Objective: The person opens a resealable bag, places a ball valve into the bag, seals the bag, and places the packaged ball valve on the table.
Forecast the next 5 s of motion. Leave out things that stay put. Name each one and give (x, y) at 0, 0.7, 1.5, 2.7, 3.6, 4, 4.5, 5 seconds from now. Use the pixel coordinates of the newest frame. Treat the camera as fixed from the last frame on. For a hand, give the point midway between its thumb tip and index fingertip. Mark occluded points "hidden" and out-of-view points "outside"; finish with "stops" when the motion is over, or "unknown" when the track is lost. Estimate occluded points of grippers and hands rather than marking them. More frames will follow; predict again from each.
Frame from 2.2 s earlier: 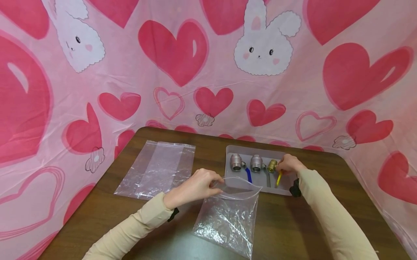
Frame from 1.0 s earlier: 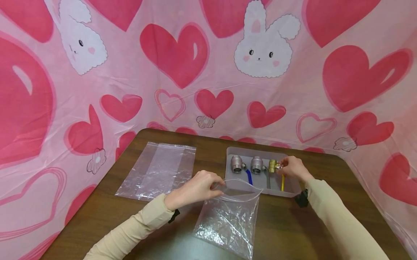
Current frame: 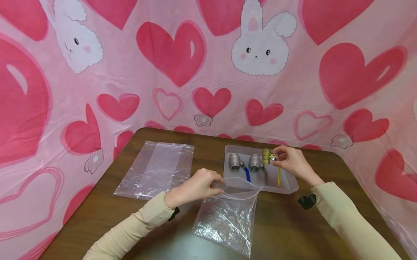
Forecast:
brass ball valve with yellow handle: (270, 158) (259, 156) (244, 156) (235, 178) (232, 184) (232, 186) (232, 189) (228, 197)
right hand: (274, 160) (263, 158) (250, 159) (241, 178) (237, 183) (237, 186) (234, 192) (232, 193)

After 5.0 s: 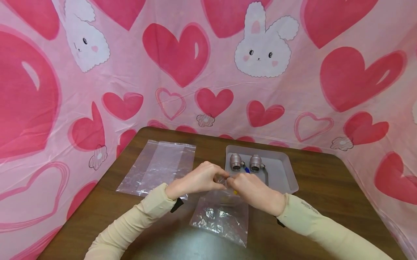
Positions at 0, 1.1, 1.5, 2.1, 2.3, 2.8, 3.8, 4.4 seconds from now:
brass ball valve with yellow handle: (229, 196) (228, 197) (229, 199) (230, 205) stops
clear resealable bag: (223, 210) (223, 206) (225, 203) (227, 194) (228, 190) stops
left hand: (228, 185) (229, 187) (221, 179) (220, 164) (220, 162) (220, 159) (212, 162) (218, 163)
right hand: (234, 191) (254, 185) (255, 179) (260, 173) (262, 170) (267, 166) (274, 174) (264, 174)

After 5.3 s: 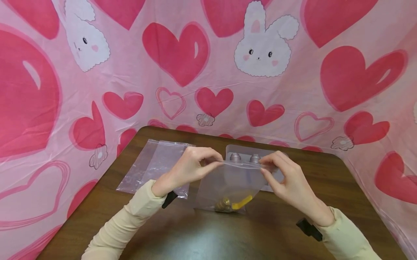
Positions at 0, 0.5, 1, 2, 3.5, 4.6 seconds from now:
left hand: (223, 166) (225, 165) (226, 167) (233, 170) (226, 168) (222, 166)
right hand: (261, 171) (259, 172) (253, 172) (248, 174) (244, 173) (259, 172)

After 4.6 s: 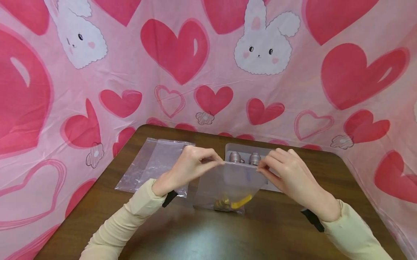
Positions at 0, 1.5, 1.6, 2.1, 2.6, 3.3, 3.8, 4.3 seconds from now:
brass ball valve with yellow handle: (227, 204) (226, 202) (227, 202) (226, 202) (226, 202) (227, 206) (231, 216) (236, 227)
clear resealable bag: (228, 186) (229, 183) (229, 183) (229, 183) (229, 183) (226, 183) (228, 187) (230, 195)
left hand: (222, 166) (211, 160) (212, 159) (214, 159) (213, 158) (210, 154) (210, 155) (210, 159)
right hand: (260, 171) (270, 169) (271, 170) (264, 180) (244, 199) (242, 199) (245, 204) (250, 212)

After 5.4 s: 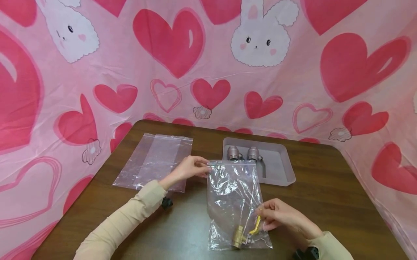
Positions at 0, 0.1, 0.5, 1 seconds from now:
brass ball valve with yellow handle: (244, 235) (244, 236) (248, 235) (258, 229)
clear resealable bag: (236, 204) (236, 204) (242, 203) (253, 200)
left hand: (210, 169) (210, 170) (210, 178) (209, 189)
right hand: (257, 218) (258, 218) (263, 217) (274, 215)

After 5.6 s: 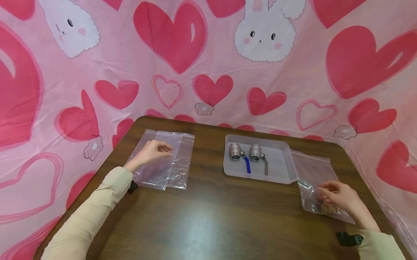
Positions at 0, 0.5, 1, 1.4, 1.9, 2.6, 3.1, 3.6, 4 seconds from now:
left hand: (170, 153) (165, 145) (161, 141) (158, 138) (155, 135) (156, 136) (155, 137) (157, 133) (157, 130)
right hand: (322, 190) (288, 189) (246, 190) (219, 187) (200, 181) (187, 178) stops

